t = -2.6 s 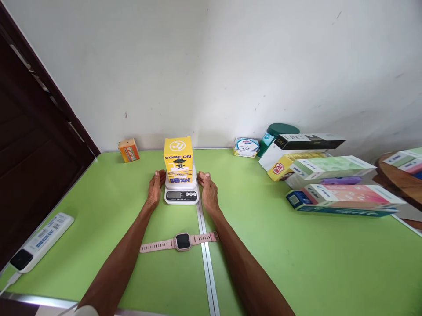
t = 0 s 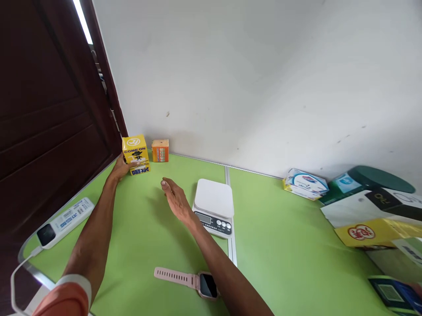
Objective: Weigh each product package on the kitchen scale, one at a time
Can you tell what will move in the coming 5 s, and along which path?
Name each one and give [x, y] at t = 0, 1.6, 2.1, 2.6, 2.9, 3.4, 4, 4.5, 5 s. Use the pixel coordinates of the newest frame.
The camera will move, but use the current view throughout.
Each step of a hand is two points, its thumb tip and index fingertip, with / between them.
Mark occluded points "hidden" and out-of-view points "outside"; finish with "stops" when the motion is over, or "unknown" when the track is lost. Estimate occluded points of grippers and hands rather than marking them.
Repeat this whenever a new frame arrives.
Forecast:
yellow COME ON box: [136, 154] [143, 145] stops
pink toothpaste box: outside outside outside [400, 281] [254, 196] [219, 193] stops
left hand: [142, 164]/[133, 152] [298, 234]/[286, 198] outside/[364, 255] [346, 271]/[322, 234] [233, 198]/[226, 182] [201, 195]/[195, 180] [185, 182]/[185, 176] [188, 184]/[186, 177] [190, 185]/[186, 177]
right hand: [162, 179]/[158, 177] outside outside outside [290, 219]/[280, 208] [247, 209]/[240, 201] [258, 212]/[248, 211] [259, 212]/[245, 213] [257, 212]/[243, 202]

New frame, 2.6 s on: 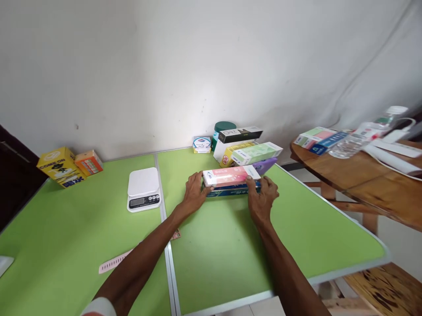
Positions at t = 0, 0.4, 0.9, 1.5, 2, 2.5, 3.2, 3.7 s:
pink toothpaste box: [231, 176] [161, 168] [146, 177] [145, 177] [145, 177] [145, 177] [97, 182] [85, 189]
left hand: [216, 185]/[208, 172] [146, 175]/[144, 166] [132, 186]/[130, 177] [116, 182]/[121, 178] [118, 182]/[122, 178] [120, 182]/[121, 178] [75, 191]/[80, 184] [79, 197]/[60, 192]
right hand: [250, 176]/[250, 180] [181, 171]/[182, 168] [164, 179]/[164, 176] [171, 177]/[170, 180] [170, 177]/[168, 182] [168, 177]/[166, 176] [115, 181]/[119, 172] unknown

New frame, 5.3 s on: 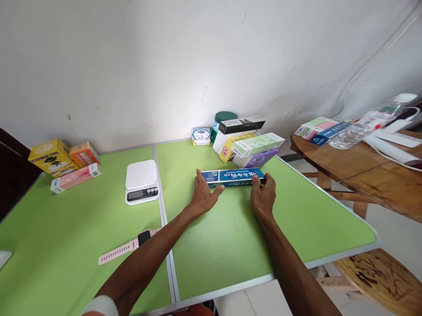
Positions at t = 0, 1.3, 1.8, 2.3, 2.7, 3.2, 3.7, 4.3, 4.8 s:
blue toothpaste box: [232, 178] [141, 170] stops
left hand: [223, 186]/[197, 169] [106, 176]/[111, 171] [108, 175]/[113, 172] [111, 174]/[115, 173] stops
right hand: [255, 175]/[261, 173] [169, 168]/[169, 163] [168, 168]/[167, 165] [168, 168]/[166, 166] [167, 168]/[165, 167] [167, 168]/[165, 172] stops

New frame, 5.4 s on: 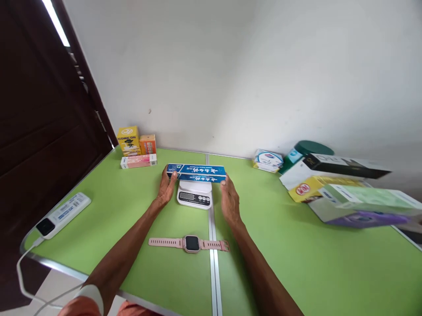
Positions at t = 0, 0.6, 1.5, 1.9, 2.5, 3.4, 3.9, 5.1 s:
blue toothpaste box: [196, 173] [139, 156] [135, 153] stops
light green toothpaste box: [373, 200] [373, 200] [373, 200] [373, 200] [373, 200] [301, 194] [282, 188] [198, 176]
purple tissue pack: [363, 218] [363, 218] [363, 218] [363, 218] [363, 218] [297, 215] [276, 209] [279, 207]
left hand: [174, 169]/[172, 164] [112, 151]/[115, 153] [146, 159]/[141, 151] [228, 203]/[228, 191] [325, 219]/[301, 187] [288, 203]/[274, 190] [272, 192]/[255, 179] [185, 180]/[181, 169]

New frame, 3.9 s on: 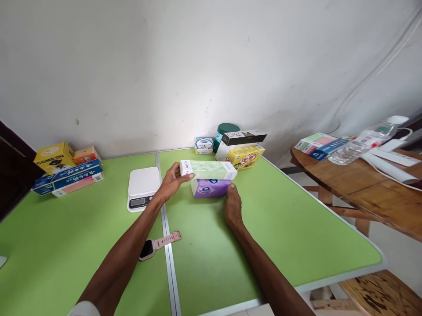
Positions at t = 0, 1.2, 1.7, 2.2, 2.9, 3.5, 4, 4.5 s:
light green toothpaste box: [208, 169] [146, 181] stops
left hand: [197, 176]/[189, 168] [132, 189]/[129, 178] [115, 184]/[118, 179] [115, 184]/[122, 182] [116, 184]/[124, 185] [117, 185]/[119, 179] [119, 185]/[121, 181] [123, 187]/[119, 177]
right hand: [232, 184]/[220, 182] [162, 183]/[163, 174] unknown

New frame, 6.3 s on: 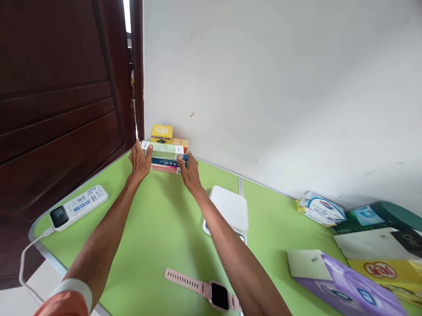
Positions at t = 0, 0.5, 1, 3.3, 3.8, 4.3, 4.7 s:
purple tissue pack: [343, 285] [343, 285] [342, 282] [234, 195] [234, 195] [234, 195] [243, 202]
left hand: [151, 145]/[140, 139] [281, 260]/[270, 220] [363, 315]/[300, 241] [210, 191]/[211, 185] [209, 191]/[212, 190] [217, 199]/[208, 179] [234, 209]/[226, 186]
right hand: [178, 160]/[183, 151] [322, 275]/[341, 260] outside/[342, 278] unknown

